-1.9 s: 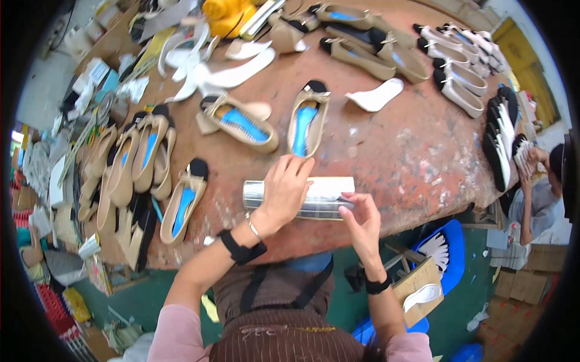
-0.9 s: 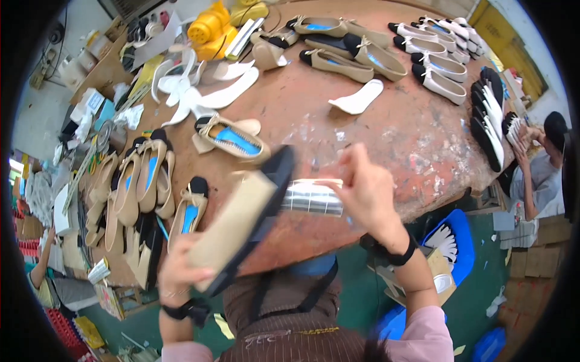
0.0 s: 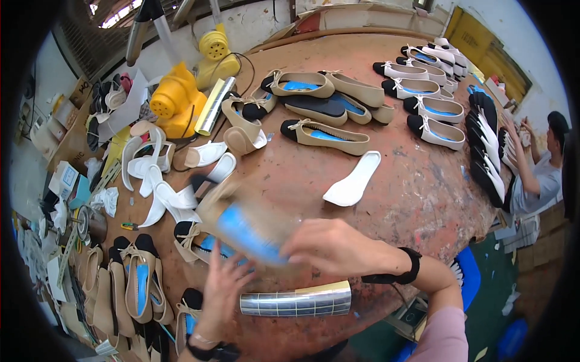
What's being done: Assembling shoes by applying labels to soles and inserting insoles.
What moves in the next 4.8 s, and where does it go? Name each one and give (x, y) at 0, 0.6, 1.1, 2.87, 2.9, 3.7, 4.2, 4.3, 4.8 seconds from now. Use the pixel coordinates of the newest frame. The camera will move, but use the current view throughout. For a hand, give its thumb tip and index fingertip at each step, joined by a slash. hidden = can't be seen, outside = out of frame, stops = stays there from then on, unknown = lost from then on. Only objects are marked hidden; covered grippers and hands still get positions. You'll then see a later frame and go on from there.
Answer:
beige flat with black toe: (240, 226) (220, 264) (219, 264) (182, 270) (185, 270) (164, 300) (236, 302) (234, 302) (204, 324)
beige flat with black toe: (299, 84) (299, 84) (299, 84) (299, 84) (299, 84) (184, 190) (215, 239) (216, 240) (197, 322)
beige flat with black toe: (243, 113) (243, 113) (243, 113) (243, 113) (243, 113) (243, 113) (225, 121) (228, 124) (208, 235)
beige flat with black toe: (314, 108) (312, 109) (280, 169) (279, 243) stops
beige flat with black toe: (353, 88) (353, 88) (353, 88) (333, 185) stops
left hand: (221, 274)/(205, 247) (217, 274)/(225, 264) (212, 270)/(225, 263) (172, 282)/(188, 273) (177, 282)/(189, 271) (165, 298)/(168, 284) (201, 296)/(202, 289) (199, 297)/(199, 289) (187, 336)/(184, 325)
right hand: (299, 232)/(297, 223) (322, 126)/(331, 105) (314, 152)/(318, 157) (284, 147)/(288, 142) (274, 133)/(278, 126) (242, 192)/(213, 192) (236, 129)/(234, 126) (233, 129)/(230, 123) (229, 275)/(226, 268)

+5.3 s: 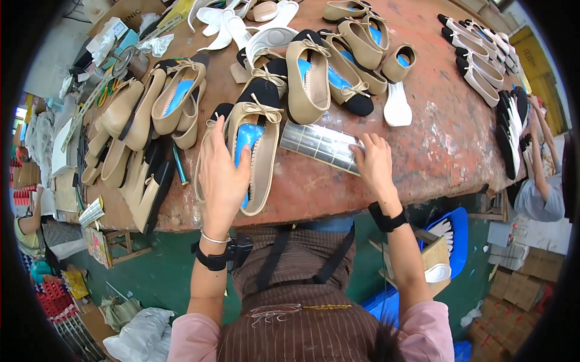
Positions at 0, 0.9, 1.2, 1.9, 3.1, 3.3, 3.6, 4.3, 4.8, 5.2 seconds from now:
silver label sheet: (322, 147) (351, 192) (345, 196) (345, 192) (357, 186) (379, 183) stops
beige flat with black toe: (254, 145) (263, 154) stops
left hand: (242, 145)/(220, 119) (339, 194)/(339, 179) (330, 196)/(327, 192) (329, 196)/(325, 192) (330, 182)/(329, 176) (327, 182)/(332, 174) (327, 181)/(331, 174) (329, 172)/(332, 170) stops
right hand: (354, 148)/(359, 138) (354, 189)/(360, 184) (355, 192)/(357, 187) (353, 198)/(354, 193) (343, 183)/(369, 161) (340, 179)/(366, 157) (341, 179)/(360, 168) (342, 170)/(356, 150) (340, 170)/(353, 147) (339, 170)/(355, 153)

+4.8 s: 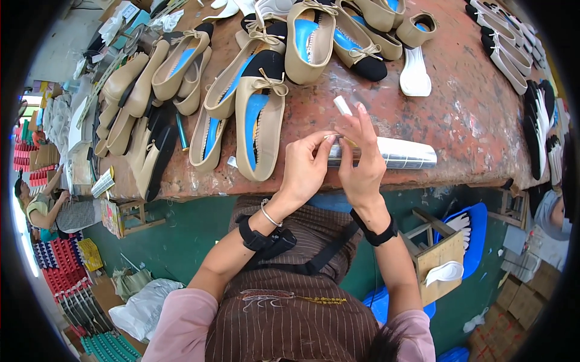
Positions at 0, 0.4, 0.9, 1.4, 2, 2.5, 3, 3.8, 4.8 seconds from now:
silver label sheet: (390, 154) (390, 156) (386, 136) (358, 117) stops
beige flat with black toe: (260, 116) (260, 116) (260, 116) (262, 115) (264, 171) (153, 97) (160, 73) stops
beige flat with black toe: (236, 74) (236, 74) (236, 74) (236, 74) (236, 74) (236, 74) (251, 62) (202, 141) (209, 74)
beige flat with black toe: (310, 40) (310, 40) (310, 40) (310, 40) (310, 40) (310, 40) (310, 40) (310, 40) (268, 62)
small silver label: (343, 107) (342, 114) (347, 106) (436, 94) (246, 115) (412, 76) (387, 101) (347, 56) hidden
small silver label: hidden hidden hidden (358, 141) (275, 180) hidden hidden hidden hidden
left hand: (331, 137)/(335, 136) (332, 135)/(335, 140) (334, 142)/(337, 119) (243, 140)/(234, 109) (236, 175)/(281, 172) (138, 111)/(138, 78) (246, 93)/(236, 90) (170, 190)/(172, 172) (248, 76)/(258, 70)
right hand: (344, 138)/(358, 110) (344, 138)/(358, 115) (345, 138)/(364, 111) (369, 144)/(430, 102) (291, 186)/(259, 128) (335, 137)/(401, 85) (333, 159)/(388, 103) (294, 133)/(341, 73) (378, 139)/(382, 128)

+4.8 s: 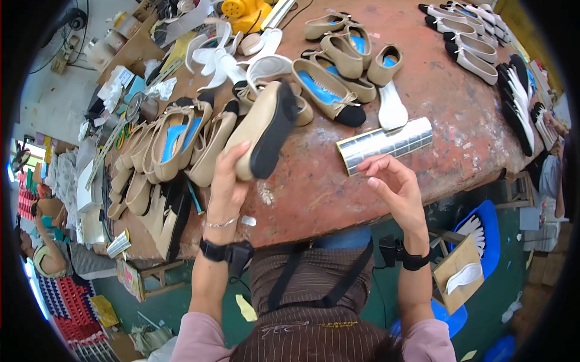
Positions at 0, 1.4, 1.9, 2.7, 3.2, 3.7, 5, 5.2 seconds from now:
silver label sheet: (385, 145) (455, 98) (432, 60) stops
beige flat with black toe: (263, 98) (263, 98) (263, 98) (329, 178) (309, 188) (296, 197) (293, 201) (296, 197)
beige flat with black toe: (265, 129) (278, 186) (259, 149) (254, 154) stops
white and beige insole: (391, 107) (391, 107) (395, 118) (411, 198) (330, 235) (344, 193) (309, 200) (306, 193)
left hand: (251, 145)/(257, 137) (269, 219)/(262, 214) (251, 180)/(241, 172) (311, 219)/(302, 206) (289, 234)/(297, 234) (274, 225)/(273, 215) (269, 212)/(267, 201) (278, 216)/(270, 203)
right hand: (366, 181)/(367, 170) (452, 111)/(444, 92) (396, 112)/(399, 103) (433, 182)/(408, 172) (319, 255)/(302, 239) (326, 211)/(319, 201) (295, 223)/(285, 212) (306, 211)/(298, 202)

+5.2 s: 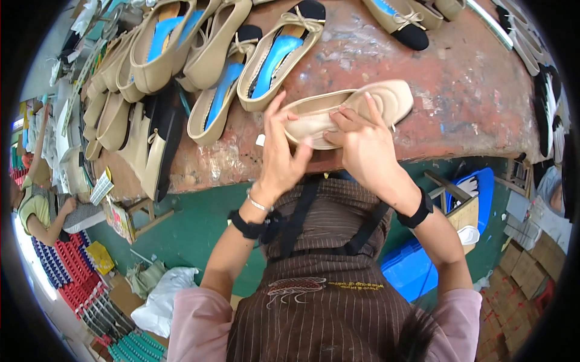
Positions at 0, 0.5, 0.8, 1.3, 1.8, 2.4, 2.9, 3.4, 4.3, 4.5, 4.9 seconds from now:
beige flat with black toe: (335, 118) (368, 109) (366, 112) (369, 104) (219, 103) (92, 94) stops
beige flat with black toe: (395, 20) (395, 20) (395, 20) (395, 20) (395, 20) (395, 20) (395, 20) (395, 20) (395, 115) stops
white and beige insole: (352, 115) (370, 135) (363, 121) (363, 108) hidden hidden hidden hidden hidden hidden hidden
white and beige insole: outside outside outside outside outside outside (366, 109) (502, 101) (482, 161) (475, 145) (457, 164)
left hand: (309, 141)/(298, 121) (352, 187)/(351, 164) (360, 182)/(354, 158) (360, 183)/(358, 161) (200, 237)/(170, 198) (139, 66)/(138, 42) outside/(329, 0) outside (396, 138)/(409, 118) (417, 148)/(425, 97) (394, 175)/(394, 150)
right hand: (344, 137)/(334, 124) (371, 152)/(365, 137) (365, 106)/(362, 78) (367, 120)/(372, 84) outside outside (397, 117)/(395, 106) (500, 131)/(504, 120) (493, 173)/(484, 153) (480, 162)/(465, 154) (472, 168)/(460, 166)

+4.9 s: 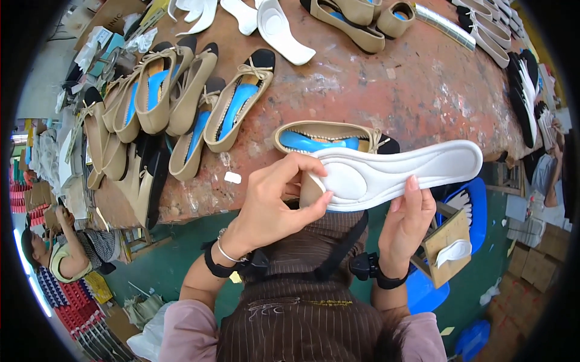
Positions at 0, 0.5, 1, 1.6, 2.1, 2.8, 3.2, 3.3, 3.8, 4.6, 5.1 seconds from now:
beige flat with black toe: (333, 142) (333, 142) (333, 142) (333, 142) (307, 157) (313, 160) (315, 161) (314, 162) (334, 152) (339, 143) (317, 144)
white and beige insole: (390, 174) (381, 180) (382, 179) (435, 186) (348, 164) (319, 166) (323, 163) (321, 161) (334, 143) (335, 157) (315, 150)
left hand: (326, 194)/(320, 171) (308, 219)/(297, 212) (331, 221)/(319, 208) (319, 188)/(314, 154) (286, 192)/(263, 148) (291, 206)/(249, 147) (272, 177)/(271, 161) (271, 175)/(268, 162) (325, 215)/(329, 180) (332, 212)/(332, 184) (316, 216)/(316, 194)
right hand: (414, 176)/(400, 177) (415, 167)/(402, 157) (419, 167)/(408, 152) (470, 180)/(458, 141) (318, 183)/(310, 166) (287, 188)/(281, 175) (284, 189)/(271, 178) (302, 186)/(291, 177) (344, 117)/(352, 93) (333, 150)/(331, 128) (320, 152)/(317, 136)

